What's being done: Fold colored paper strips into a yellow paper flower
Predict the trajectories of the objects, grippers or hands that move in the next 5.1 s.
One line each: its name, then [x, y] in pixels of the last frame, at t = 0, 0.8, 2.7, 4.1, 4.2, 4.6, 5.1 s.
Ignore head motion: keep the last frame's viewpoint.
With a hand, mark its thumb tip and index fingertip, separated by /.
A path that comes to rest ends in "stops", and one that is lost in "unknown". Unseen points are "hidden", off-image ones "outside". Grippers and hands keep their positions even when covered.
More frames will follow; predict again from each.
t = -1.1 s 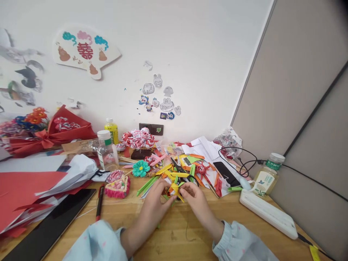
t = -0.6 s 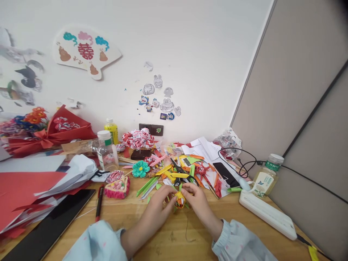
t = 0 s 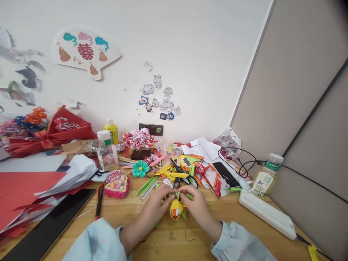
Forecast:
yellow paper flower: [176, 208] [175, 209] [170, 199] [167, 190] [168, 191] [172, 195] [172, 194]
thin wooden stick: hidden hidden hidden [175, 177] [176, 183] [175, 186] [172, 185]
left hand: [174, 196]/[178, 195] [175, 195]/[173, 198] [173, 206]/[174, 195] [169, 195]/[168, 184] [170, 196]/[168, 186] [172, 201]/[171, 188] [171, 201]/[169, 186]
right hand: [181, 194]/[176, 192] [176, 199]/[177, 194] [202, 181]/[200, 176] [186, 185]/[182, 187] [183, 187]/[182, 195] [182, 190]/[175, 188] [179, 191]/[175, 191]

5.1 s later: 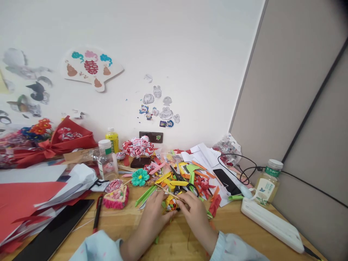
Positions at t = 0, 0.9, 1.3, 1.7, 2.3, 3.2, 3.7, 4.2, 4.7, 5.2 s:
left hand: [171, 211]/[169, 195] [174, 211]/[175, 198] [175, 210]/[175, 201] [174, 210]/[174, 203] [174, 210]/[174, 201] stops

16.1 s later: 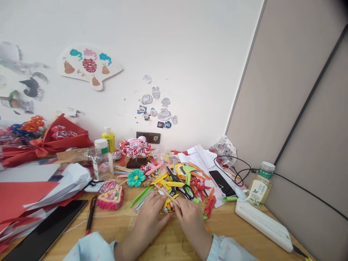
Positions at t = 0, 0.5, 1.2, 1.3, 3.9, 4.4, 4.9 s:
yellow paper flower: [169, 206] [169, 206] [168, 206] [168, 206] [174, 205] [175, 203] [175, 201]
thin wooden stick: [170, 197] [170, 198] [171, 198] [171, 198] [179, 210] stops
left hand: [166, 210]/[171, 199] [166, 210]/[171, 199] [166, 210]/[171, 199] [167, 210]/[171, 200] [173, 212]/[174, 196] [173, 211]/[175, 194] [172, 209]/[175, 193]

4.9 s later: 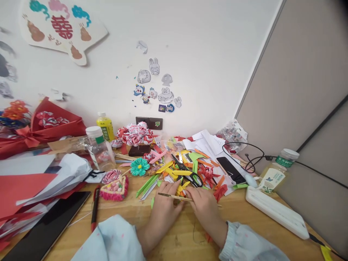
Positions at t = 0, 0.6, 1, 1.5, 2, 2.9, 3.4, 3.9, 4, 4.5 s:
thin wooden stick: [189, 200] [188, 202] [188, 202] [188, 200] [187, 201] [187, 199] [187, 200] [187, 200] [187, 199] [187, 184]
right hand: [188, 191]/[186, 193] [188, 192]/[186, 192] [189, 190]/[187, 193] [189, 190]/[187, 194] [188, 190]/[186, 193] [187, 190]/[186, 192] [188, 191]/[186, 195] [187, 190]/[185, 192] [188, 191]/[185, 192] [195, 185]/[189, 179]

